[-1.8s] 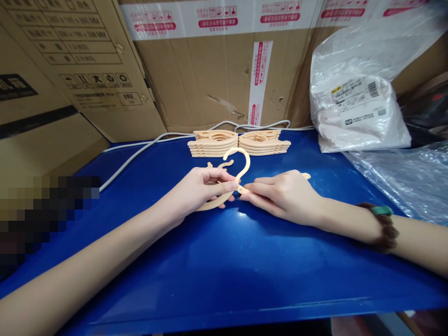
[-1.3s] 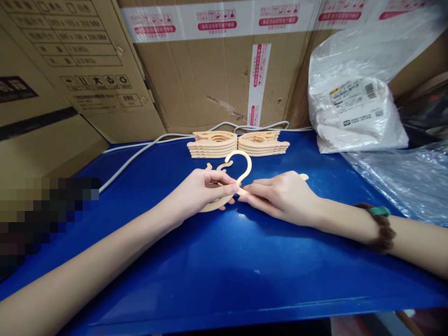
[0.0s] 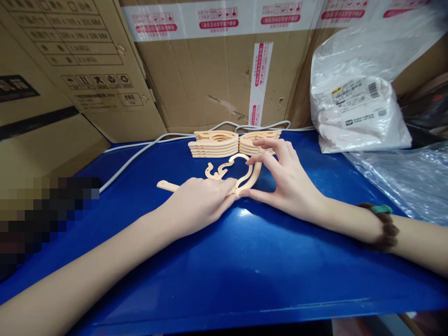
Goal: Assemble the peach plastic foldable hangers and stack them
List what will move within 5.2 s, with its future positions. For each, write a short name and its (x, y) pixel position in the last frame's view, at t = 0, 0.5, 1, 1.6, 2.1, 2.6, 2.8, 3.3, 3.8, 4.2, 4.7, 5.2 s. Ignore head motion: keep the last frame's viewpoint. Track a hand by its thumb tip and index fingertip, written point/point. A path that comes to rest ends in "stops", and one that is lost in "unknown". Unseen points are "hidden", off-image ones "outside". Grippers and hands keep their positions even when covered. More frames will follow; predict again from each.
peach foldable hanger: (237, 189) (241, 187) (260, 176) (259, 178) (257, 178) (256, 177) (256, 178) (253, 182) (260, 174) (263, 171) (265, 167) (270, 163)
small peach hanger clip: (223, 168) (223, 168) (223, 168) (223, 168) (223, 168) (223, 168) (223, 168) (223, 168) (219, 171) (223, 169) (224, 166) (233, 169)
left hand: (237, 194)/(226, 198) (238, 197)/(231, 195) (243, 204)/(240, 200) (238, 191)/(239, 191) (240, 194)/(240, 191) (237, 195)/(239, 196) (240, 196)/(241, 195) (222, 176)/(218, 168) (213, 174)/(212, 176) (215, 173)/(211, 176) (214, 169)/(214, 170) (218, 168)/(229, 167)
right hand: (242, 190)/(250, 165) (246, 188)/(241, 182) (260, 176)/(256, 175) (272, 172)/(255, 172) (261, 171)/(253, 173) (260, 174)/(253, 172) (261, 171)/(254, 168) (243, 199)/(243, 190) (243, 202)/(246, 198) (243, 195)/(246, 193) (244, 190)/(248, 188) (248, 185)/(252, 183)

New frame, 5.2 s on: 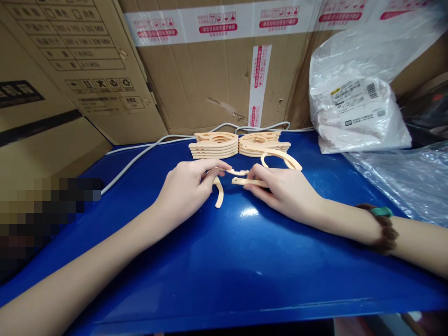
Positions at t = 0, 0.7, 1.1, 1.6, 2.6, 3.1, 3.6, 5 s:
peach foldable hanger: (269, 165) (268, 170) (262, 172) (261, 174) (268, 167) (268, 167) (266, 169) (263, 172)
small peach hanger clip: (232, 172) (233, 177) (227, 193) (226, 179) (228, 182) (228, 184) stops
left hand: (218, 170)/(229, 169) (218, 181)/(222, 188) (226, 183)/(208, 191) (215, 176)/(223, 178) (234, 181)/(229, 187) (235, 180)/(224, 194) (240, 195)/(222, 197) (229, 193)/(222, 193)
right hand: (247, 186)/(251, 185) (254, 182)/(252, 184) (243, 193)/(248, 189) (243, 201)/(246, 198) (246, 190)/(252, 188) (245, 190)/(257, 190) (246, 191)/(253, 189) (245, 191)/(261, 198)

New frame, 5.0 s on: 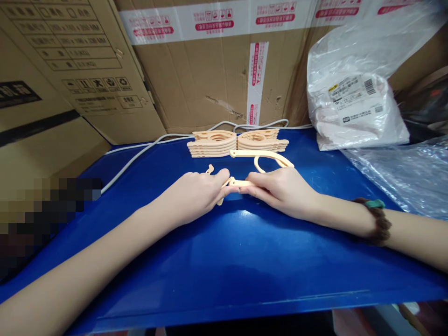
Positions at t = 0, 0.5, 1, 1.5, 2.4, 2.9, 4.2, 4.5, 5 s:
peach foldable hanger: (261, 169) (258, 173) (255, 176) (256, 175) (256, 174) (261, 178) (261, 183) (260, 184) (254, 176)
small peach hanger clip: (227, 183) hidden hidden hidden (224, 194) (227, 200) (226, 198) (226, 206) (229, 184)
left hand: (227, 190)/(220, 191) (231, 191)/(216, 191) (235, 191)/(219, 193) (233, 193)/(219, 194) (230, 192)/(215, 197) (233, 199)/(218, 204) (230, 197)/(218, 203) (222, 211)/(219, 213) (222, 182)/(226, 189)
right hand: (243, 188)/(259, 195) (242, 190)/(258, 197) (240, 193)/(257, 200) (240, 195)/(257, 201) (240, 194)/(257, 199) (256, 159)/(259, 172) (254, 163)/(263, 186) (255, 165)/(258, 184) (253, 166)/(254, 178)

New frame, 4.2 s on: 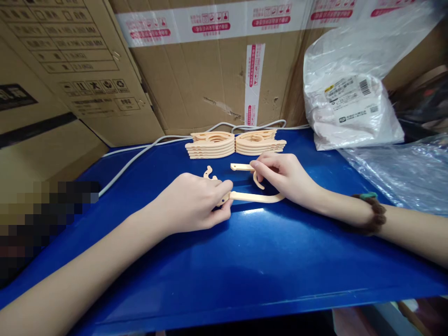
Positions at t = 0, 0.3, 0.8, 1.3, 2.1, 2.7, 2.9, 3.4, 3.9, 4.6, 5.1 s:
peach foldable hanger: (259, 184) (258, 185) (252, 177) (250, 175) (251, 168) (249, 169) (248, 170) (241, 181) (240, 183) (238, 181) (229, 184)
small peach hanger clip: (224, 199) (224, 207) (227, 185) (229, 167) (230, 168) (227, 178) (228, 179) (231, 183) (231, 183) (228, 174) (227, 164)
left hand: (228, 198)/(217, 204) (220, 212)/(217, 215) (220, 184)/(225, 190) (210, 178)/(222, 172) (222, 186)/(219, 175) (223, 184)/(218, 185) (223, 183)/(220, 185) (228, 188)/(224, 188) (224, 186)/(224, 186) (215, 169)/(223, 166) (219, 172)/(228, 161)
right hand: (252, 163)/(261, 186) (253, 165)/(256, 184) (251, 167)/(253, 179) (252, 168)/(250, 174) (257, 166)/(247, 162) (256, 166)/(245, 161) (255, 169)/(245, 168) (252, 178)/(240, 180) (249, 183)/(240, 186) (245, 186)/(236, 183) (244, 194)/(231, 186)

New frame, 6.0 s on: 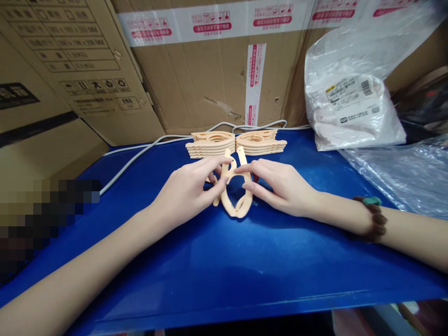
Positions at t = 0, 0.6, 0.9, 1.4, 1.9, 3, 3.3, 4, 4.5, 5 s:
small peach hanger clip: (232, 168) (230, 176) (232, 182) (233, 188) (230, 187) (236, 194) (237, 197) hidden hidden hidden
small peach hanger clip: (214, 191) (214, 191) (214, 191) (214, 191) (214, 191) (214, 191) (214, 191) (215, 189) (208, 183) (205, 185)
left hand: (226, 179)/(234, 163) (224, 182)/(234, 162) (233, 190)/(234, 166) (237, 201)/(238, 174) (235, 198)/(232, 175) (238, 176)/(233, 190) (239, 182)/(233, 185) (222, 180)/(205, 184) (206, 193)/(199, 200) (202, 197)/(197, 205)
right hand: (245, 187)/(236, 176) (239, 202)/(235, 175) (238, 214)/(237, 183) (240, 212)/(237, 187) (238, 201)/(236, 172) (243, 170)/(249, 186) (241, 180)/(243, 179) (250, 166)/(240, 161) (247, 177)/(242, 176) (246, 178)/(241, 177)

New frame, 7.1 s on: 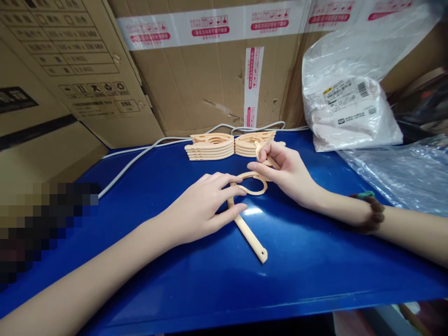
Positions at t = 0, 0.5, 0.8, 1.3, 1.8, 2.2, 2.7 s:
peach foldable hanger: (242, 196) (224, 194) (225, 195) (233, 186) (227, 177) stops
small peach hanger clip: hidden (237, 170) (238, 168) (236, 169) (230, 168) (230, 167) (228, 163)
small peach hanger clip: (263, 156) (259, 160) (257, 179) (250, 165) (254, 167) stops
left hand: (245, 207)/(248, 198) (232, 198)/(221, 196) (244, 240)/(246, 216) (241, 200)/(235, 201) (231, 183)/(224, 191) (229, 178)/(224, 186) (229, 180)/(230, 187)
right hand: (249, 165)/(263, 164) (252, 166)/(266, 168) (246, 187)/(261, 178) (248, 169)/(252, 183) (247, 168)/(261, 180) (244, 170)/(260, 182) (244, 172)/(260, 184)

